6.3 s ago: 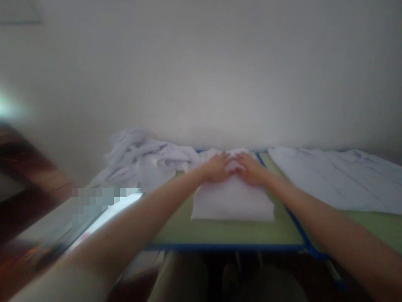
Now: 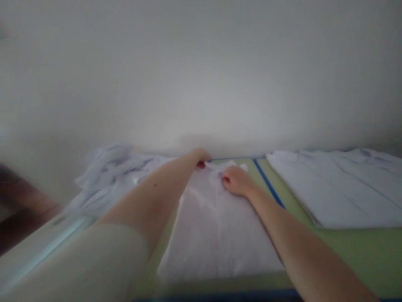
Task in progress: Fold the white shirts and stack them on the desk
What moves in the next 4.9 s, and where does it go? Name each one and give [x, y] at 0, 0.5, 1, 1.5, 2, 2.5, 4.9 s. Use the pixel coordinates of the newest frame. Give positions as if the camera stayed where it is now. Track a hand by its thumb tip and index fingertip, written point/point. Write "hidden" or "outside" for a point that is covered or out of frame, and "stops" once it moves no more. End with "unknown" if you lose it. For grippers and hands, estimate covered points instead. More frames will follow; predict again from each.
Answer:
folded white shirt: [220, 223] [222, 219] [226, 223] [225, 225] [229, 226] [224, 224] [223, 202]
right hand: [224, 181]/[226, 184] [222, 175]/[220, 172] [207, 163]/[205, 158] [211, 158]/[210, 160] [231, 158]/[225, 155] [234, 165]/[233, 167] [249, 167]/[243, 159]

